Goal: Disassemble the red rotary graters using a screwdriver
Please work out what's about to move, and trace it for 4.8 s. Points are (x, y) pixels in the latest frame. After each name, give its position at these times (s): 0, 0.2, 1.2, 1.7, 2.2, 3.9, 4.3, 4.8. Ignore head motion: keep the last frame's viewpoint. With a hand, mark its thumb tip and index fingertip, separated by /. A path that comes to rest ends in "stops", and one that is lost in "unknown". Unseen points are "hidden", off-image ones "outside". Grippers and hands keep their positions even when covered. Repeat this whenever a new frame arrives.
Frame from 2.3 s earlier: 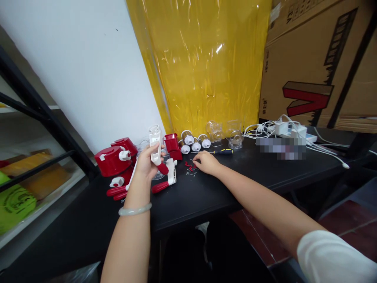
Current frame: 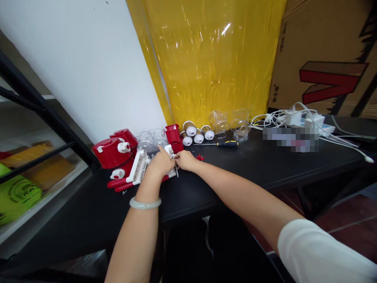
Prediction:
left hand: (173, 161)/(160, 146) (174, 159)/(163, 150) (173, 155)/(166, 152) (170, 156)/(165, 152) (169, 159)/(164, 154) (167, 146)/(160, 151) (164, 144)/(160, 144) (194, 145)/(194, 147)
right hand: (176, 161)/(174, 164) (176, 161)/(173, 162) (175, 162)/(170, 160) (170, 165)/(167, 158) unknown

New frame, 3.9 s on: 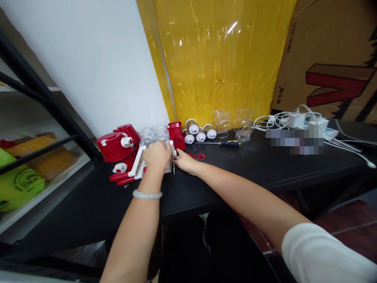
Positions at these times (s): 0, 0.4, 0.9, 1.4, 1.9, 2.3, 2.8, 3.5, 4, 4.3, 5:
white crank handle with red grip: hidden (173, 158) (172, 162) (170, 166) stops
clear plastic grater housing: (243, 125) (243, 125) (241, 123) (251, 116) (214, 130) (205, 127) (194, 122) (191, 120) (191, 123) (192, 124) (195, 126)
black and yellow screwdriver: (224, 143) (224, 143) (224, 143) (224, 143) (224, 143) (224, 143) (226, 143) (235, 127) (254, 110) (251, 112) (247, 114)
left hand: (169, 142)/(162, 147) (167, 140)/(162, 141) (196, 142)/(196, 145) (208, 141)/(211, 142) (212, 144)/(216, 112) (203, 142)/(196, 114) (193, 129)/(180, 113) (190, 131)/(182, 114) (191, 134)/(182, 117) (192, 136)/(186, 115) (193, 137)/(189, 118)

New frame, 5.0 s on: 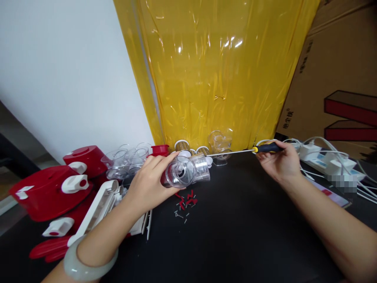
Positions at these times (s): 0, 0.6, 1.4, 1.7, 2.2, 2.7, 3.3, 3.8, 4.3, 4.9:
clear plastic grater housing: (187, 170) (183, 168) (184, 169) (184, 170) (185, 169) (186, 170) (191, 171) (193, 197) (203, 207) (199, 207)
black and yellow screwdriver: (259, 149) (261, 151) (253, 153) (252, 154) (248, 154) (249, 155) (254, 152) (255, 163) (264, 165) (260, 166)
left hand: (182, 183)/(178, 153) (181, 182)/(174, 151) (182, 184)/(177, 152) (181, 185)/(176, 152) (182, 186)/(175, 152) (185, 185)/(173, 163) (188, 186)/(177, 161) (192, 218)/(176, 180) (203, 226)/(184, 189) (200, 227)/(183, 188)
right hand: (276, 141)/(276, 149) (276, 142)/(276, 147) (267, 145)/(268, 146) (272, 140)/(266, 146) (263, 145)/(260, 145) (263, 146)/(262, 145) (266, 143)/(267, 146) (267, 144)/(266, 156) (280, 150)/(277, 155) (272, 148)/(272, 155)

